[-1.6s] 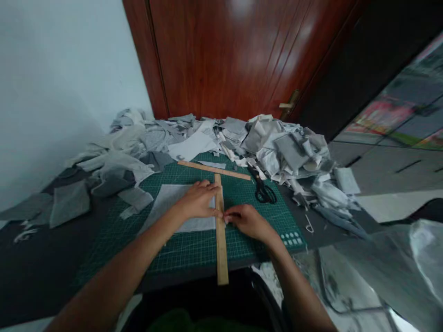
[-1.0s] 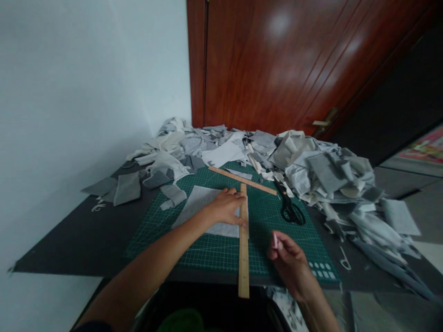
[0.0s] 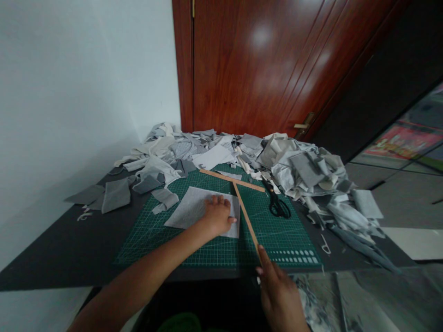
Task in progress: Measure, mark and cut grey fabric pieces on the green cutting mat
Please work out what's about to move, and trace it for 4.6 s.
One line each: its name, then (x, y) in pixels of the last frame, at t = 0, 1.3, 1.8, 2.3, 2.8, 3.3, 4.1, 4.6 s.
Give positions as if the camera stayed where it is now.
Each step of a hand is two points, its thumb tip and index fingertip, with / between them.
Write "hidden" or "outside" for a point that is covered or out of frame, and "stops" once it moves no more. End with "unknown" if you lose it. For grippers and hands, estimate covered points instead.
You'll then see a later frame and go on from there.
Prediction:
wide wooden ruler: (249, 224) (212, 201) (212, 214) (211, 235) (213, 229) stops
grey rectangular fabric piece: (206, 211) (223, 232) (222, 245) (219, 258) (219, 252) stops
left hand: (235, 218)/(228, 206) (227, 204)/(229, 199) (223, 217)/(230, 216) (228, 245)/(230, 236) (247, 262)/(232, 228) (251, 269)/(233, 227) (252, 278)/(233, 228) (253, 290)/(232, 230)
right hand: (259, 272)/(258, 247) (244, 191)/(241, 192) (237, 214)/(236, 214) (231, 202)/(236, 206) (232, 204)/(234, 204) (232, 202)/(231, 203) stops

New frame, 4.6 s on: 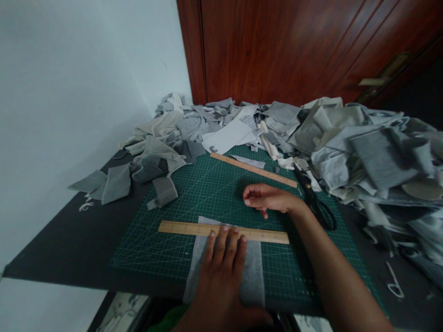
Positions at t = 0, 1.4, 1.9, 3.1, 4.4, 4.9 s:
pink tailor's chalk: (246, 197) (245, 198) (246, 198) (235, 190) (203, 223) (204, 222)
left hand: (268, 326)/(245, 238) (264, 314)/(244, 239) (264, 313)/(244, 239) (264, 322)/(245, 239) (271, 325)/(244, 243) (270, 325)/(243, 242)
right hand: (243, 205)/(246, 202) (241, 206)/(244, 203) (241, 206)/(243, 203) (230, 196)/(231, 191) (208, 223)/(200, 228) (213, 225)/(206, 229)

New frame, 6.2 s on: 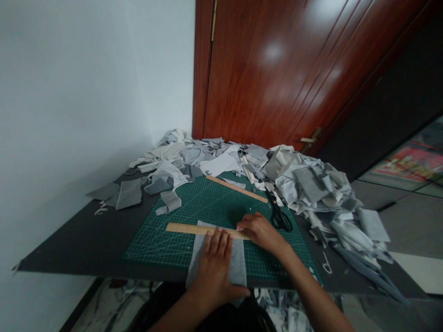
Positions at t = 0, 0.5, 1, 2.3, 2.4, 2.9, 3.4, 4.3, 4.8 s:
wide wooden ruler: (213, 231) (212, 231) (214, 233) (216, 236) (215, 235) (218, 220) (233, 206) stops
grey rectangular fabric piece: (218, 255) (218, 255) (218, 255) (218, 255) (218, 255) (218, 256) (205, 242) (211, 234) (215, 231)
pink tailor's chalk: (240, 230) (224, 223) (202, 225) (249, 209) stops
black scissors: (278, 213) (278, 213) (278, 213) (278, 213) (278, 213) (278, 213) (279, 216) outside outside
left hand: (250, 295)/(232, 237) (253, 294)/(232, 237) (251, 295)/(234, 242) (251, 291)/(235, 242) (251, 293)/(235, 242) (237, 264)/(235, 244) (221, 243)/(221, 227) (212, 231)/(215, 218) (214, 237)/(219, 228)
right hand: (242, 229)/(238, 233) (226, 223)/(220, 225) (208, 227)/(201, 228) (252, 206)/(246, 205) (253, 205)/(250, 200) (245, 233)/(245, 232) (277, 227)/(278, 222) outside/(271, 324) outside

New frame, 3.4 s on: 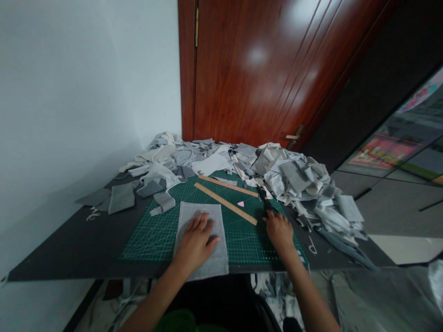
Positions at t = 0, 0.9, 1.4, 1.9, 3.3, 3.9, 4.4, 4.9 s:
wide wooden ruler: (224, 203) (224, 203) (224, 203) (224, 203) (221, 200) (250, 238) (243, 268) (242, 272)
grey rectangular fabric piece: (201, 238) (206, 231) (210, 227) (211, 227) (209, 227) (203, 230) stops
black scissors: (269, 208) (279, 306) (249, 316) hidden (280, 219) stops
left hand: (215, 237)/(215, 223) (206, 227)/(209, 215) (209, 233)/(213, 224) (211, 241)/(215, 235) (228, 247)/(227, 230) (231, 239)/(223, 231) (225, 232)/(231, 220) (225, 233)/(234, 217)
right hand: (268, 218)/(268, 214) (282, 317)/(264, 302) outside/(240, 331) unknown

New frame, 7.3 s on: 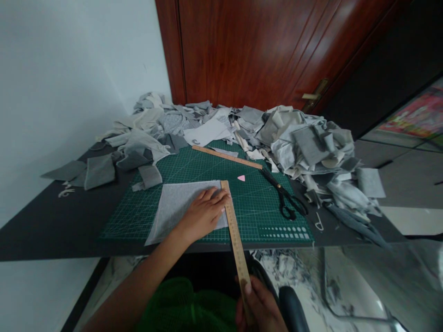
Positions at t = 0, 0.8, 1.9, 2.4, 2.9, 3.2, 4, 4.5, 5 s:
pink tailor's chalk: (242, 178) (242, 178) (237, 166) hidden hidden hidden hidden hidden hidden
left hand: (221, 210)/(232, 198) (222, 210)/(231, 200) (226, 216)/(231, 200) (231, 219)/(230, 200) (230, 217)/(231, 197) (235, 228)/(229, 196) (231, 234)/(244, 223) (227, 218)/(232, 218) (223, 222)/(227, 214)
right hand: (246, 280)/(234, 280) (249, 280)/(237, 284) (235, 163)/(235, 166) (236, 182)/(241, 172) (228, 208)/(223, 180) (226, 208)/(220, 177) (229, 207)/(222, 182) (226, 209)/(224, 183) (226, 210)/(222, 185)

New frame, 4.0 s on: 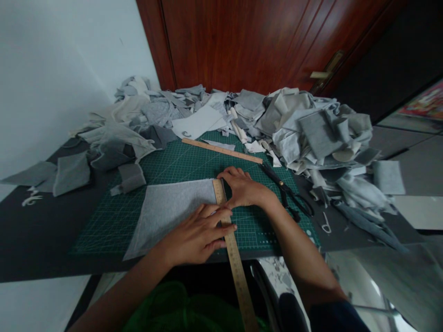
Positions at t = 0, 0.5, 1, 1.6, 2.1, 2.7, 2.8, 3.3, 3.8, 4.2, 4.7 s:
left hand: (225, 243)/(240, 230) (220, 225)/(226, 223) (217, 228)/(221, 218) (217, 227)/(232, 224) (216, 228)/(231, 222) (213, 231)/(228, 229) (214, 230)/(229, 228) (213, 230)/(224, 231) (212, 231)/(228, 229) (210, 230)/(233, 224) (209, 230)/(230, 229)
right hand: (224, 209)/(216, 181) (220, 212)/(218, 182) (220, 214)/(216, 185) (218, 213)/(214, 181) (220, 211)/(215, 182) (219, 214)/(215, 183) (219, 214)/(215, 183) (217, 215)/(214, 184) (218, 213)/(215, 183) (225, 214)/(217, 184) (221, 214)/(216, 184)

